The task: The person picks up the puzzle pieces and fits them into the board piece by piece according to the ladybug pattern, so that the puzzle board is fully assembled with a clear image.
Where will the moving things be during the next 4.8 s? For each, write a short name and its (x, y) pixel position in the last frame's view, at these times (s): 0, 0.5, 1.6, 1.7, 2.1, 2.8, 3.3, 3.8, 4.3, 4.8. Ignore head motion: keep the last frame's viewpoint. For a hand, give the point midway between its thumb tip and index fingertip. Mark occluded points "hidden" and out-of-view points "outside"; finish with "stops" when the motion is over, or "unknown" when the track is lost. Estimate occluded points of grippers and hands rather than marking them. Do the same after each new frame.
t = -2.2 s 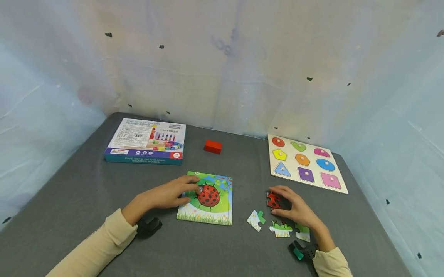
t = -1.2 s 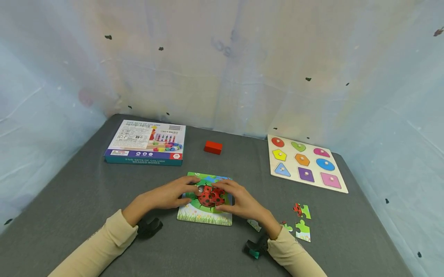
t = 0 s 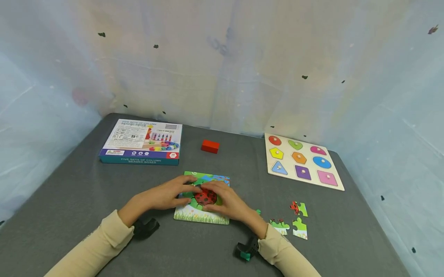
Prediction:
right hand: (199, 200) (202, 196) (202, 199) (202, 198) (203, 198) (202, 197) (206, 196) (256, 194) (287, 194) (295, 201)

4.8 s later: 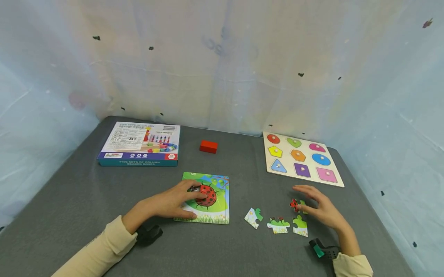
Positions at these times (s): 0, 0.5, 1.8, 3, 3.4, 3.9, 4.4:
red and green puzzle piece: (298, 206) (298, 206) (255, 194) (218, 196) stops
right hand: (294, 199) (295, 206) (251, 197) (212, 199) (210, 199) (212, 191) (212, 192)

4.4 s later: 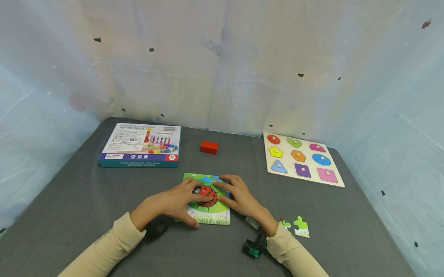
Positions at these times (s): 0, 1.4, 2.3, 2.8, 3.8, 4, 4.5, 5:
white and dark green corner puzzle piece: (253, 222) (253, 222) (254, 218) (253, 216) (197, 207) (192, 209) (188, 210) (188, 210)
left hand: (202, 213) (187, 208) (187, 209) (186, 209) (185, 210) (186, 210) (187, 207) (186, 205)
right hand: (213, 192) (226, 195) (249, 219) (248, 217) (193, 210) (186, 211) stops

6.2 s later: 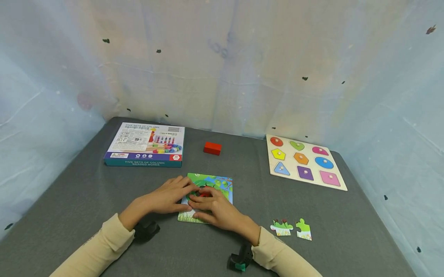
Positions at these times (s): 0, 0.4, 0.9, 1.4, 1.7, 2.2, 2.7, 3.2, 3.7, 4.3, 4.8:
green and white edge puzzle piece with ladybug legs: (282, 228) (282, 228) (282, 228) (282, 228) (282, 228) (283, 229) (283, 229) (282, 228) (263, 216) (227, 206) (211, 208)
right hand: (187, 210) (187, 211) (212, 203) (252, 208) (265, 217) (271, 228) (271, 230) (270, 228) (252, 217) (215, 209) (199, 213)

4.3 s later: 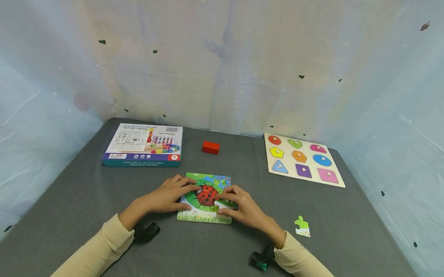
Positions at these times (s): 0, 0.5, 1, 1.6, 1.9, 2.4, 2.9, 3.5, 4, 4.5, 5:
green and white edge puzzle piece with ladybug legs: (225, 204) (209, 207) (206, 208) stops
left hand: (193, 200) (193, 200) (193, 199) (194, 200) (192, 207) (192, 209) stops
right hand: (214, 208) (198, 212) (195, 214) (209, 201) stops

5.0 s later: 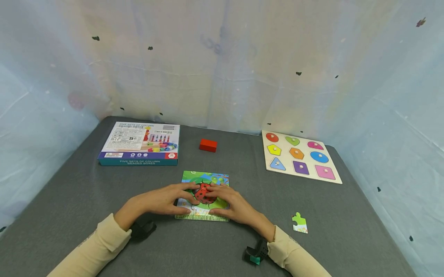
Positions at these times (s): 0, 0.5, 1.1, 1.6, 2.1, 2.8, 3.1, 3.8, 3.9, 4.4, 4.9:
lime green and white corner puzzle piece: (300, 223) (300, 223) (300, 223) (300, 223) (300, 223) (300, 223) (300, 223) (300, 223) (300, 223) (289, 217) (251, 206)
left hand: (190, 210) (191, 211) (197, 213) (196, 215) stops
right hand: (205, 205) (203, 201) (207, 197) (219, 190) (261, 189) (308, 204) (309, 212) (298, 222) (297, 222) (284, 217) (246, 209)

